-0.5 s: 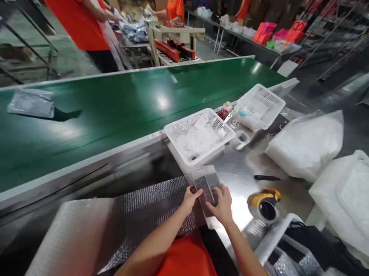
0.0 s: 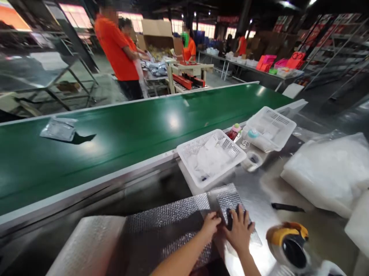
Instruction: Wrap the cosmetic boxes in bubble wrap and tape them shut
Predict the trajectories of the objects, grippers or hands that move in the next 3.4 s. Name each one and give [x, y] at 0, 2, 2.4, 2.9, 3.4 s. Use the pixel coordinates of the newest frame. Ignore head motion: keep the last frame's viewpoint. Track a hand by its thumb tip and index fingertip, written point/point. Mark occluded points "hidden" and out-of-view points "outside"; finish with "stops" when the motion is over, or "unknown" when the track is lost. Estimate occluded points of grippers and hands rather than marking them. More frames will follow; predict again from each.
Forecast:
black utility knife: [287, 208] [235, 224] [213, 207] [213, 214] [261, 264]
left hand: [223, 217]/[220, 214] [203, 219]/[207, 204] [202, 222]/[206, 198] [203, 222]/[206, 198] [201, 225]/[203, 201]
right hand: [225, 224]/[229, 211] [239, 238]/[237, 222] [211, 222]/[217, 207] [217, 232]/[217, 214] outside/[263, 260]

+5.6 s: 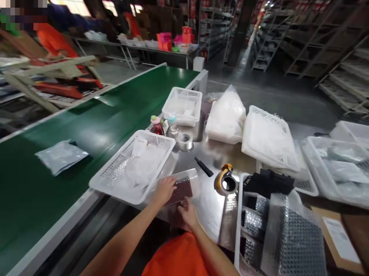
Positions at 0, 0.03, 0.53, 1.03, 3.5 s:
dark cosmetic box in bubble wrap: [180, 189] [179, 189] [173, 199] [167, 196] [185, 173]
yellow tape dispenser: [226, 180] [226, 180] [227, 180] [183, 208] [205, 206]
left hand: [174, 186]/[178, 181] [174, 187]/[178, 181] [166, 208]/[179, 200] [167, 208]/[173, 205] [184, 185]/[177, 166]
right hand: [188, 201]/[186, 196] [188, 201]/[186, 196] [220, 184]/[223, 185] [187, 211]/[187, 222] [207, 203]/[212, 209]

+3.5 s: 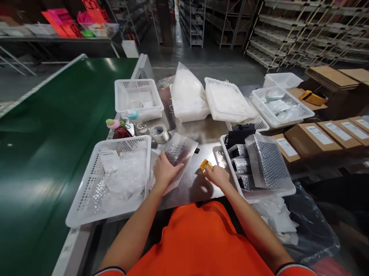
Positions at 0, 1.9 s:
dark cosmetic box in bubble wrap: [176, 156] [247, 163]
dark cosmetic box in bubble wrap: [268, 161] [288, 165]
yellow tape dispenser: [205, 172] [232, 152]
left hand: [181, 164]/[166, 153] [245, 155]/[244, 156]
right hand: [206, 167]/[211, 170] [304, 166]/[296, 162]

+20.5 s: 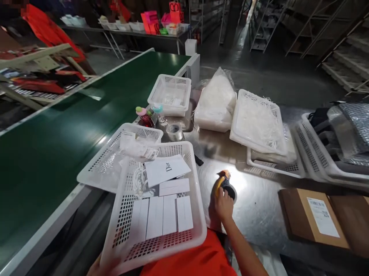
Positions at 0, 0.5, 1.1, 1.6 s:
black utility knife: [198, 160] [198, 160] [214, 144] [211, 143]
yellow tape dispenser: [225, 189] [243, 193] stops
white basket of white boxes and a Dior bag: hidden hidden [175, 193] [185, 177]
right hand: [216, 195]/[218, 188] [206, 170]/[205, 163] [215, 154]/[217, 151] [194, 172]/[194, 163]

